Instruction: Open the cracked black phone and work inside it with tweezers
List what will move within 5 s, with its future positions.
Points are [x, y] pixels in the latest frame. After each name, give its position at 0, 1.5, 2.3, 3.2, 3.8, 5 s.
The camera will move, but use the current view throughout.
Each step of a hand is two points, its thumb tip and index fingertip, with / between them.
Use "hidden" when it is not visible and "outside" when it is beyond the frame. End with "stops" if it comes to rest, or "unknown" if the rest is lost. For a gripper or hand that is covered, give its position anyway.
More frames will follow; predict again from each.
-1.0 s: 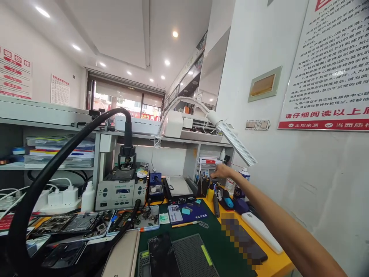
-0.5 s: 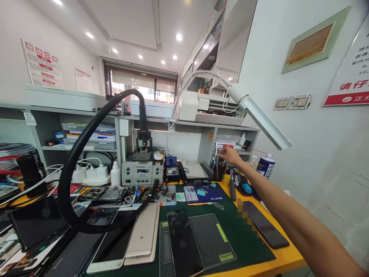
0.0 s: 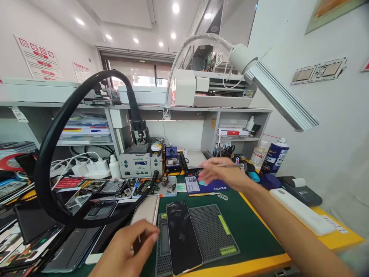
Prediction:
cracked black phone: [183, 235] [181, 215] [184, 213] [186, 210] stops
metal tweezers: [222, 165] [205, 196] [211, 202] [214, 196] stops
left hand: [160, 232]/[157, 244] [182, 195]/[177, 200] [183, 193]/[183, 198] [184, 198]/[187, 188] [179, 191]/[185, 188] [178, 189]/[176, 199]
right hand: [201, 163]/[198, 168] [185, 197]/[184, 198] [186, 196]/[190, 205] [190, 191]/[191, 201] [192, 188]/[192, 199] [192, 187]/[196, 200]

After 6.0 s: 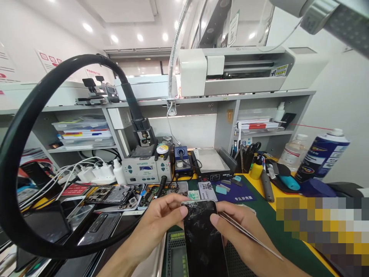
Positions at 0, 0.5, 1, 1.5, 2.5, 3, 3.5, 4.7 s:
cracked black phone: [204, 240] [198, 228] [200, 233] [197, 262] [198, 266] [201, 264] [201, 264] [197, 264]
metal tweezers: [249, 234] [239, 225] [230, 233] [226, 259] [229, 266] [238, 241] [237, 247] outside
left hand: [190, 208]/[193, 206] [176, 195]/[179, 193] [168, 203]/[173, 201] [164, 199]/[174, 195] [179, 208]/[182, 212] [181, 209]/[181, 216] [183, 233]/[184, 233] outside/[187, 256]
right hand: [209, 216]/[214, 232] [220, 228]/[201, 202] [220, 273]/[192, 219] outside/[196, 227] outside/[199, 234] [208, 236]/[198, 231] [203, 243]/[201, 262] outside

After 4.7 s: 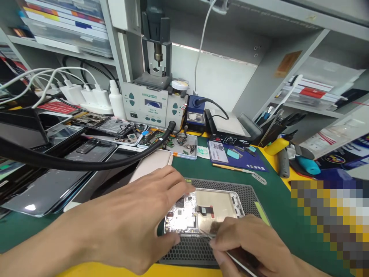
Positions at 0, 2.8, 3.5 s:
metal tweezers: [234, 258] [244, 258] [242, 260]
left hand: [172, 235]/[195, 202] [169, 236]/[195, 200] [170, 234]/[202, 192]
right hand: [223, 248]/[215, 250] [219, 240]/[211, 247] [219, 243]/[210, 248]

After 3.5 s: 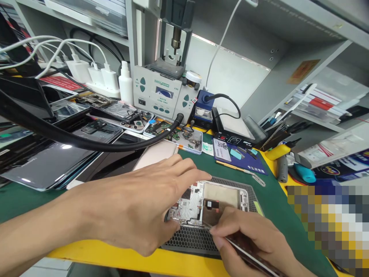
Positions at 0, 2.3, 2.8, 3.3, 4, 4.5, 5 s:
metal tweezers: [245, 252] hidden hidden [230, 254] [239, 252] stops

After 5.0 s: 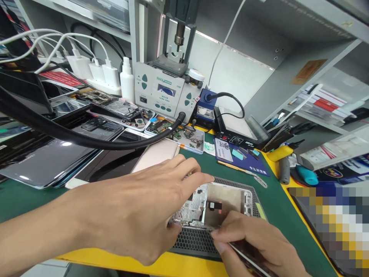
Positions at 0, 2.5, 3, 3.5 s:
cracked black phone: [210, 206] [218, 208] [218, 207] [213, 206]
left hand: [170, 223]/[210, 191] [175, 223]/[213, 201] [176, 226]/[207, 204] [172, 225]/[208, 197]

